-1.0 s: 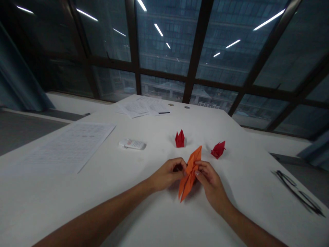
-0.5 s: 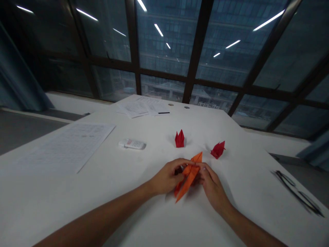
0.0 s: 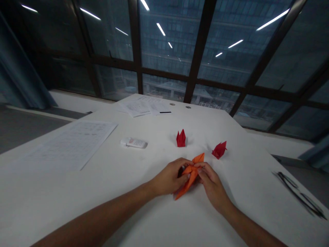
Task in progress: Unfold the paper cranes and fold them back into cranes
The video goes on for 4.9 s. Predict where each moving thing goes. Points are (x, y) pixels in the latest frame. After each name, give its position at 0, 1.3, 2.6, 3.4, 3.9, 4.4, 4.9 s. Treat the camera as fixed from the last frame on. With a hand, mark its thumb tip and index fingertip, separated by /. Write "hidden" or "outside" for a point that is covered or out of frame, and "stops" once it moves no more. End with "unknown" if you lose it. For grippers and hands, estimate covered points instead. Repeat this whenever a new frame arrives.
orange origami paper: (190, 176) (190, 172) (189, 177) (188, 176) (185, 176) (186, 178) (185, 183)
left hand: (188, 177)/(195, 166) (186, 171)/(188, 157) (189, 176)/(182, 170) (187, 177)/(182, 166) (184, 161)/(187, 156) (186, 166)/(187, 158) (187, 171)/(190, 163)
right hand: (197, 168)/(194, 168) (195, 171)/(202, 155) (195, 179)/(191, 172) (196, 180)/(192, 170) (194, 174)/(197, 173) (194, 172)/(197, 179) (190, 174)/(194, 182)

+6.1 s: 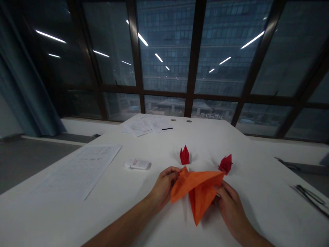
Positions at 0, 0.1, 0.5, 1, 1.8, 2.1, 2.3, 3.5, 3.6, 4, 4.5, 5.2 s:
orange origami paper: (199, 189) (202, 185) (204, 191) (196, 189) (192, 175) (194, 173) (195, 178) (202, 185) (203, 188) (207, 181) (210, 179) (208, 185)
left hand: (181, 175)/(180, 173) (179, 172)/(178, 172) (209, 224)/(205, 187) (184, 191)/(193, 177) (174, 157)/(172, 157) (184, 166)/(175, 158) (190, 176)/(191, 168) (190, 183)/(185, 179) (197, 190)/(189, 176) (194, 190)/(189, 170) (188, 190)/(191, 177) (198, 192)/(192, 176)
right hand: (213, 184)/(211, 186) (214, 183)/(212, 187) (211, 184)/(212, 191) (207, 188)/(209, 198) (211, 184)/(208, 192) (210, 189)/(205, 188) (209, 191)/(203, 188) (200, 199)/(201, 189) (202, 198)/(201, 185) (209, 191)/(208, 183) (210, 190)/(211, 182) (206, 199)/(204, 189)

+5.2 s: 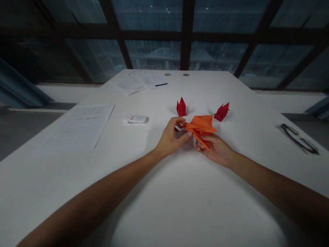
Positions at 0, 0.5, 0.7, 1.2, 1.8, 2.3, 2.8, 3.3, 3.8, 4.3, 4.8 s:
orange origami paper: (200, 128) (200, 126) (199, 122) (190, 126) (196, 136) (198, 139) (193, 138) (194, 135) (194, 130) stops
left hand: (191, 134)/(186, 123) (184, 127)/(183, 124) (181, 124)/(180, 122) (179, 122)/(177, 121) (190, 134)/(186, 129) (191, 133)/(187, 129) (187, 128)/(182, 125) (186, 130)/(184, 126) (185, 130)/(184, 125) (189, 129)/(183, 126) (193, 135)/(185, 122)
right hand: (198, 138)/(197, 132) (200, 137)/(202, 135) (201, 135)/(203, 133) (207, 123)/(205, 123) (199, 137)/(199, 139) (197, 137)/(195, 141) (202, 141)/(197, 143) (207, 137)/(206, 142) (199, 142)/(197, 141) (198, 144)/(200, 145) (200, 144)/(199, 149)

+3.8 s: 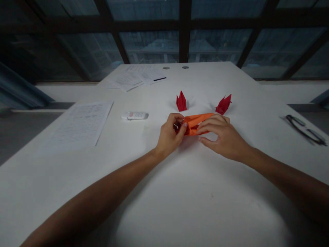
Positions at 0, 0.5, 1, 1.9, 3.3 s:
left hand: (186, 124)/(184, 119) (189, 123)/(184, 121) (193, 129)/(186, 116) (189, 127)/(187, 123) (185, 127)/(184, 125)
right hand: (200, 136)/(198, 136) (199, 138)/(201, 140) (201, 139)/(200, 143) (200, 134)/(196, 131) (199, 137)/(196, 140)

